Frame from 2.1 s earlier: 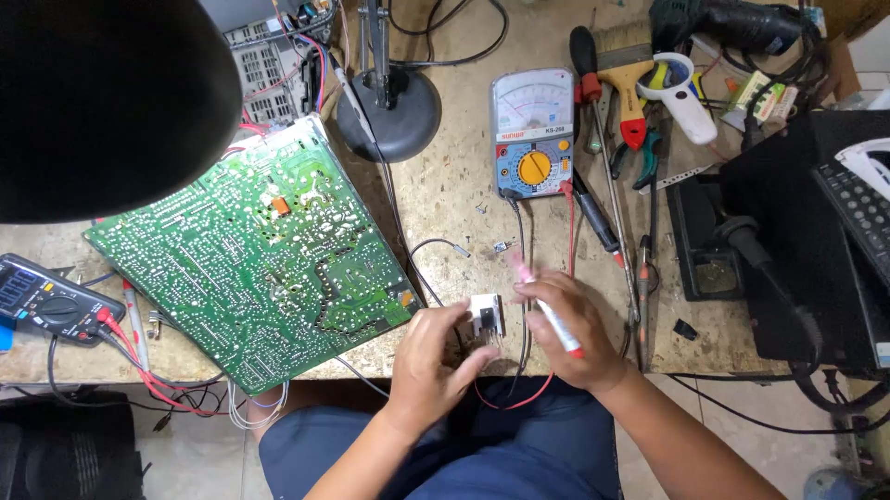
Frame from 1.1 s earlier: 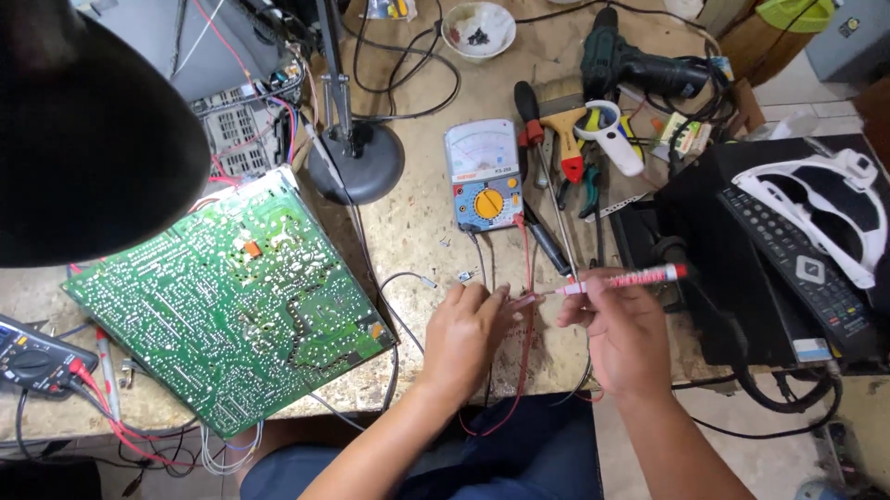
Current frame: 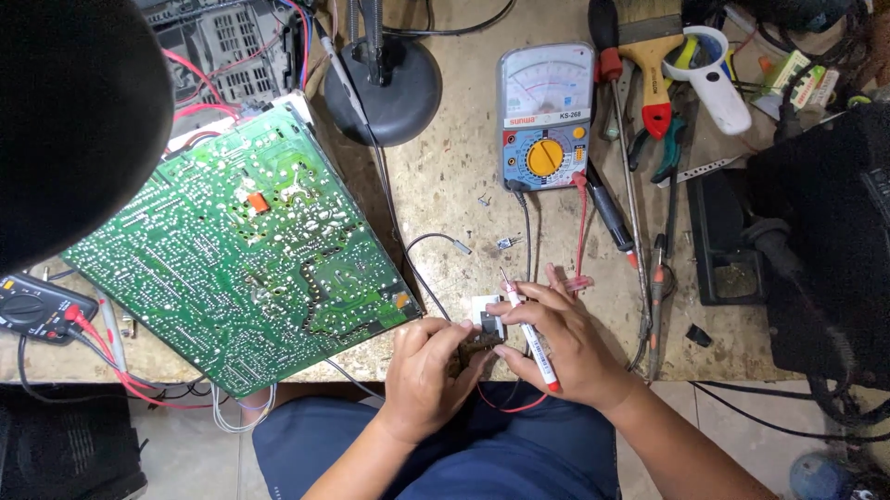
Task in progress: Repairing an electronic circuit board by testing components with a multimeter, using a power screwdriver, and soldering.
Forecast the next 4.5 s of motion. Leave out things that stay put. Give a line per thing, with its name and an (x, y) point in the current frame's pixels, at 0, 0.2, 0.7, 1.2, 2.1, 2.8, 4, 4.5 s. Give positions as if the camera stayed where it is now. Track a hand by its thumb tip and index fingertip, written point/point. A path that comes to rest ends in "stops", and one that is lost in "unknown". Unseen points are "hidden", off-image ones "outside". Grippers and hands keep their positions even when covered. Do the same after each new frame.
white marker with red end: (534, 344) (531, 343) (532, 343) (574, 327) (527, 307) (509, 321) (599, 324) (619, 324)
left hand: (488, 352)/(464, 324) (489, 353)/(466, 325) (486, 349)/(477, 326) (482, 353)/(488, 338) (478, 353)/(476, 354) (473, 354)/(473, 354) (502, 267)/(503, 265) (562, 296)/(569, 274)
right hand: (500, 351)/(505, 321) (499, 351)/(504, 320) (514, 341)/(503, 322) (553, 317)/(537, 285) (501, 318)/(501, 307) (486, 325)/(489, 315) (579, 307)/(577, 291) (592, 309)/(596, 298)

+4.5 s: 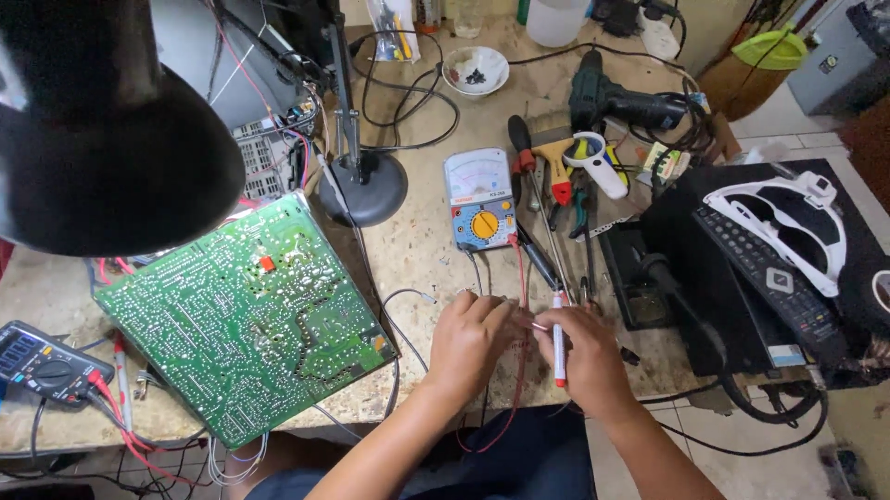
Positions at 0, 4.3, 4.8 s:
white marker with red end: (558, 343) outside outside
left hand: (511, 326)/(513, 305) (442, 379)/(433, 369) (406, 370)/(406, 360)
right hand: (537, 334)/(536, 323) (527, 34)/(542, 7) (467, 266)/(467, 250)

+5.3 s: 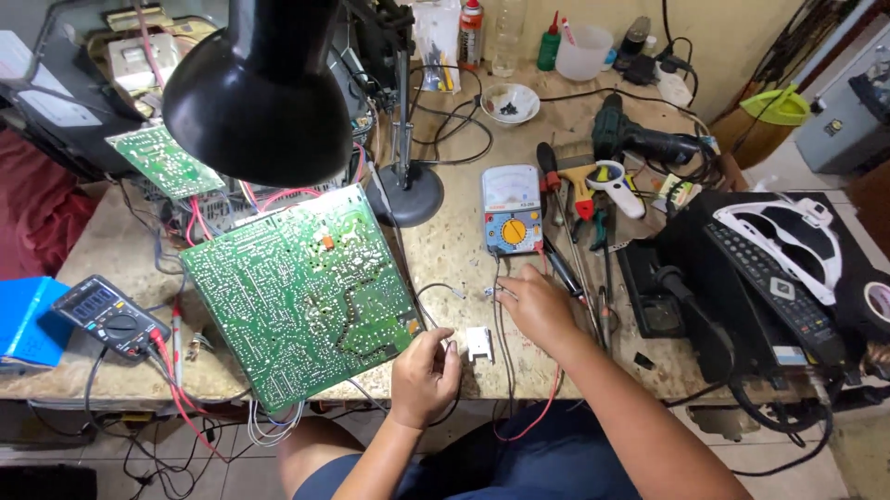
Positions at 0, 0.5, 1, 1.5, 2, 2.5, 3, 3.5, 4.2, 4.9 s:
small capacitor: (491, 292) (514, 277) (503, 258) (468, 255) (465, 264) (465, 268) (590, 254) hidden hidden hidden
left hand: (451, 347)/(452, 335) (455, 343)/(454, 332) (454, 344)/(453, 333) (456, 344)/(453, 333) (456, 344)/(455, 336) (455, 345)/(455, 336) (450, 345)/(450, 334) (442, 348)/(443, 328) (312, 492)/(294, 491) (287, 471)/(302, 470)
right hand: (498, 295)/(499, 278) (520, 281)/(517, 278) (509, 263)/(508, 252) (478, 258)/(472, 250) (493, 269)/(473, 267) (478, 265)/(472, 270) (599, 260)/(588, 263) (528, 328)/(530, 336) (522, 440)/(509, 436) (439, 423)/(447, 426)

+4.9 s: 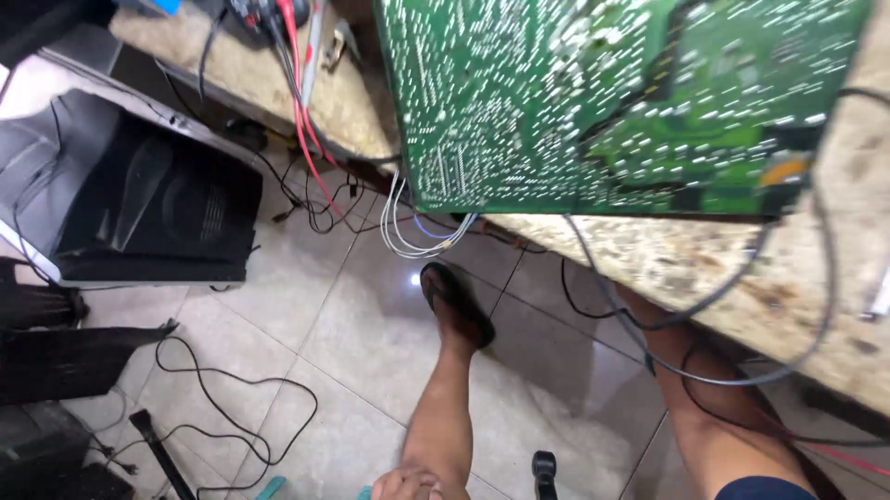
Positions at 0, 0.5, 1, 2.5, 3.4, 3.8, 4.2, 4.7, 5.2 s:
blue bottle cap: hidden hidden (679, 448) outside outside outside stops
left hand: (425, 275)/(440, 282) (431, 301)/(420, 279) unknown
right hand: (591, 300)/(598, 309) (627, 310)/(637, 310) (678, 464)/(658, 440) outside outside unknown

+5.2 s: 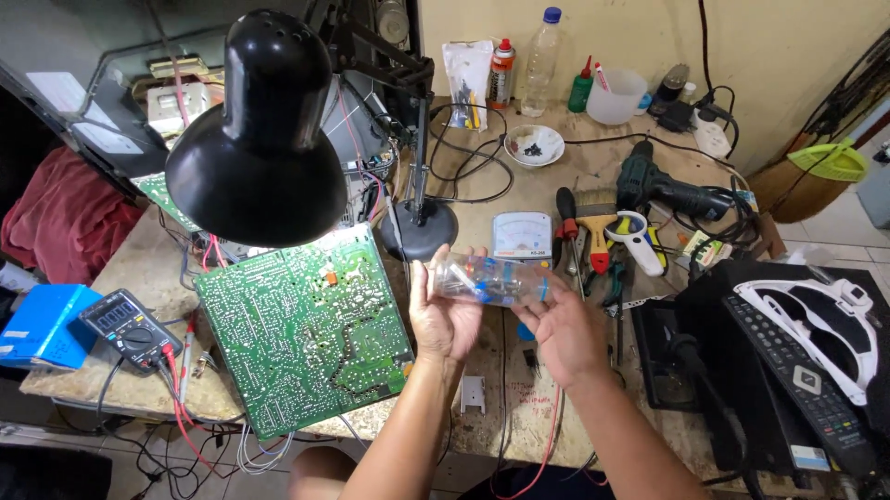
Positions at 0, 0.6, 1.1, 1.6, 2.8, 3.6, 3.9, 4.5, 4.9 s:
clear plastic bottle of components: (489, 281) (492, 282) (476, 268) (468, 274) (461, 284) (454, 265) (452, 260) (459, 262) (459, 258)
analog multimeter with yellow dial: (521, 253) (521, 253) (521, 253) (521, 253) (521, 253) (545, 243) stops
left hand: (418, 260)/(446, 247) (417, 274)/(456, 256) (418, 258)/(459, 241) (416, 259)/(456, 247) (410, 251)/(442, 254) (412, 228)/(436, 226) (411, 222)/(436, 224) (429, 224)/(452, 237) (436, 220)/(455, 229)
right hand: (558, 285)/(536, 262) (557, 291)/(545, 260) (534, 254)/(527, 242) (428, 145)/(481, 78) (509, 170)/(531, 134) (517, 240)/(546, 195) (521, 247)/(552, 204) (546, 383)/(554, 367) (512, 353)/(510, 350)

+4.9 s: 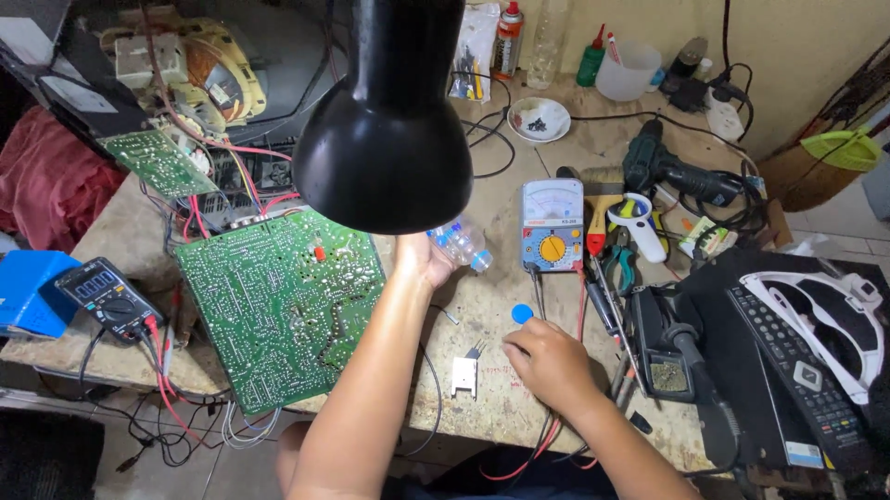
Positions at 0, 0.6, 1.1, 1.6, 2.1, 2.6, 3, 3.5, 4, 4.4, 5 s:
clear plastic bottle of components: (455, 242) (471, 232) (467, 234) (485, 227) (465, 244) (466, 244) (476, 244) (468, 243) (465, 240) (475, 246) (473, 242)
left hand: (432, 201)/(452, 211) (437, 201)/(452, 207) (442, 199)/(448, 203) (494, 205)/(477, 189) (436, 202)/(449, 210) (441, 210)/(454, 219) (464, 193)/(449, 192) (456, 187)/(447, 197) (431, 202)/(449, 212) (438, 218)/(452, 235) (415, 216)/(443, 233)
right hand: (506, 342)/(504, 338) (503, 253)/(482, 255) (510, 254)/(498, 255) (505, 263)/(489, 267) (522, 255)/(495, 263) (519, 257)/(507, 254) (509, 264)/(497, 271) (508, 264)/(487, 270) (521, 257)/(498, 262) (521, 250)/(514, 264) (517, 254)/(518, 240)

